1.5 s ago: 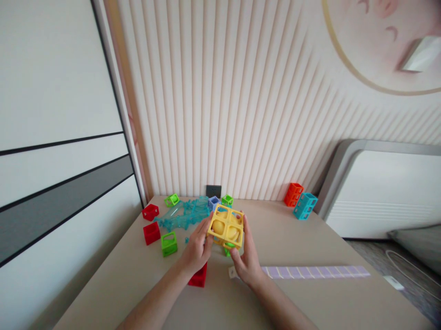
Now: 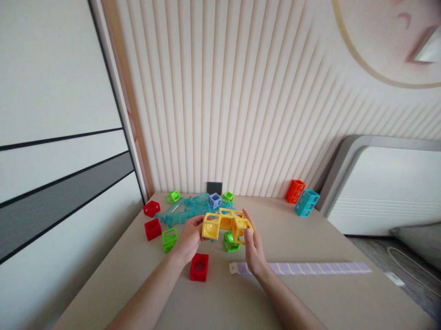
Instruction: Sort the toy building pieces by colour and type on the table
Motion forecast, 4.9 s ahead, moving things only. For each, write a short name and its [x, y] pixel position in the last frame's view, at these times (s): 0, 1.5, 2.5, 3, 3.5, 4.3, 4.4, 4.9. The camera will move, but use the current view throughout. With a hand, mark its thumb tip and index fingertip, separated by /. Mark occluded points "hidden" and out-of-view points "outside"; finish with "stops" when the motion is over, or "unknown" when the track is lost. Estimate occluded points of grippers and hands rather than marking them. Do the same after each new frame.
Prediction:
yellow cube block: [211, 226] [214, 216] [209, 219] [201, 215] [204, 216] [163, 205] [162, 205] [160, 207]
yellow cube block: [227, 218] [230, 218] [225, 220] [215, 214] [218, 217] [176, 195] stops
yellow cube block: [239, 218] [244, 223] [238, 220] hidden hidden [212, 216] [211, 216] [215, 220]
yellow cube block: [243, 230] [246, 231] [242, 235] [230, 214] [234, 215] [204, 203] [203, 204] [207, 213]
left hand: [216, 222]/[216, 220] [215, 221]/[216, 209] [220, 225]/[213, 210] [212, 214]/[207, 210] [214, 217]/[212, 210] [173, 199]/[170, 197] [172, 198]/[167, 198] [170, 198]/[164, 199]
right hand: [246, 228]/[243, 211] [252, 224]/[244, 213] [247, 226]/[242, 209] [243, 215]/[238, 201] [235, 222]/[232, 211] [200, 205]/[208, 201] [199, 207]/[207, 201] [203, 215]/[213, 213]

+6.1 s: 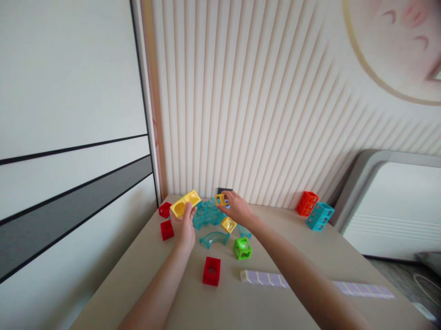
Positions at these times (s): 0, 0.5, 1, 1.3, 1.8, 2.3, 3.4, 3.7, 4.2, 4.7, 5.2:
yellow cube block: [179, 208] [181, 207] [199, 207] [210, 207] [199, 208] stops
yellow cube block: [192, 199] [191, 197] [200, 198] [227, 203] [260, 226] stops
yellow cube block: [221, 200] [213, 199] [206, 198] [202, 198] stops
teal cube block: [316, 224] [316, 224] [316, 224] [316, 224] [316, 224] [316, 224] [219, 223] [223, 229] [220, 228] [165, 245] [164, 267]
teal cube block: [320, 216] [320, 216] [320, 216] [320, 216] [320, 216] [320, 216] [235, 228] [239, 233] [241, 232] [242, 233] [225, 251]
teal cube block: [325, 210] [325, 210] [325, 210] [325, 210] [325, 210] [325, 210] [255, 234] [258, 239] [259, 246] [260, 247] [245, 262]
right hand: [218, 206]/[222, 194] [205, 194]/[200, 192] [206, 193]/[202, 188] [227, 202]/[226, 193] [256, 233]/[251, 217] [317, 208]/[321, 201] [242, 244]/[242, 231] [244, 245]/[245, 230] [245, 243]/[250, 234] [247, 244]/[250, 236] [234, 267]/[233, 254]

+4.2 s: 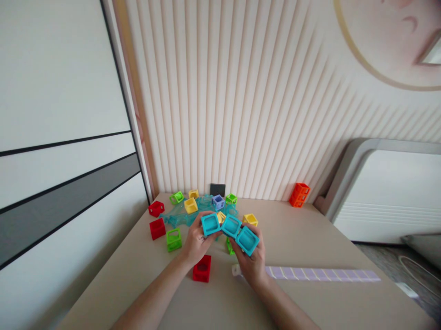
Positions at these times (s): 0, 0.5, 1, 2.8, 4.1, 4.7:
teal cube block: [210, 225] [152, 245] [151, 267] stops
teal cube block: [232, 226] [231, 228] [213, 246] hidden [169, 210] [169, 210]
teal cube block: [247, 240] [249, 241] [234, 258] [261, 240] stops
orange cube block: [296, 202] [296, 202] [296, 202] [296, 202] [210, 222] [191, 214]
orange cube block: [300, 195] [300, 195] [300, 195] [300, 195] [228, 222] [206, 207]
orange cube block: [302, 188] [302, 188] [302, 188] [304, 188] hidden [256, 202]
left hand: [220, 231]/[222, 226] [161, 247]/[157, 246] [163, 261]/[163, 249] [174, 210]/[179, 203] [221, 228]/[221, 220] [203, 212]/[200, 210]
right hand: [234, 238]/[239, 229] [236, 239]/[239, 231] [222, 263]/[221, 250] [299, 192]/[297, 185] unknown

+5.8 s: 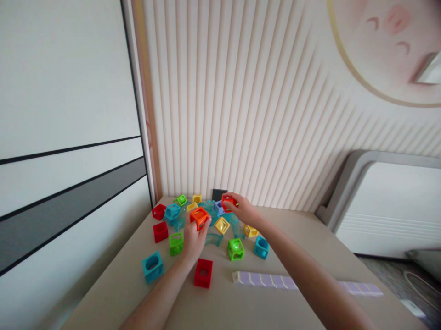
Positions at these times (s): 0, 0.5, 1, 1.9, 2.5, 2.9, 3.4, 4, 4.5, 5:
orange cube block: [200, 218] [207, 224] [206, 222] [206, 231] stops
orange cube block: [229, 203] [236, 212] [240, 211] stops
lilac snake twist puzzle: [307, 284] [307, 284] [307, 284] [321, 301] [291, 238] [268, 186] [258, 192] [247, 207] [248, 217] [245, 200]
left hand: [210, 219]/[208, 217] [207, 228]/[209, 227] [207, 226]/[208, 224] [233, 256]/[236, 244] [232, 245]/[229, 235] [232, 200]/[225, 207] [223, 185]/[220, 184] [218, 184]/[219, 177] [217, 185]/[221, 190] [219, 184]/[221, 180]
right hand: [224, 204]/[221, 198] [236, 218]/[229, 205] [246, 217]/[240, 206] [301, 295]/[294, 288] [263, 241]/[274, 243] [252, 194]/[255, 183] [248, 197]/[249, 191] [243, 210]/[249, 223] [243, 222]/[251, 230] [244, 203]/[246, 216]

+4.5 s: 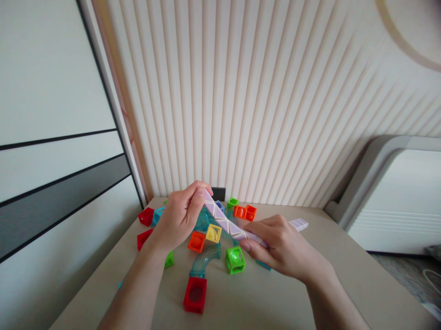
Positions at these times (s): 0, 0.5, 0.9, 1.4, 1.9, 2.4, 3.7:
lilac snake twist puzzle: [248, 237] [243, 211] [242, 220] [241, 213] [240, 206] [253, 196] [221, 205]
left hand: [204, 190]/[212, 195] [206, 190]/[211, 182] [204, 209]/[212, 189] [218, 197]/[222, 190] [224, 211]/[229, 196] [237, 210]/[237, 191] [184, 191]/[196, 173]
right hand: [240, 242]/[252, 248] [242, 213]/[246, 226] [243, 222]/[252, 242] [240, 212]/[246, 230] [242, 211]/[234, 213] [250, 202]/[255, 189] [240, 212]/[234, 194]

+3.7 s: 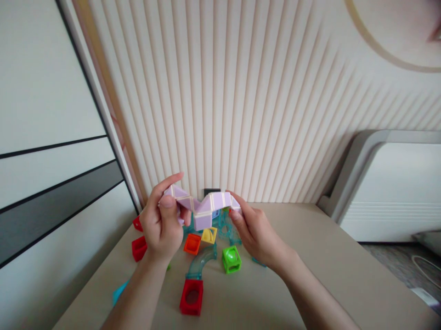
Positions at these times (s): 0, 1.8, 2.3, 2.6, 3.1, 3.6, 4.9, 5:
lilac snake twist puzzle: [210, 205] [194, 226] [191, 269] [194, 213] [208, 222] [217, 229] [212, 190] [210, 191]
left hand: [170, 193]/[183, 176] [168, 194]/[183, 193] unknown

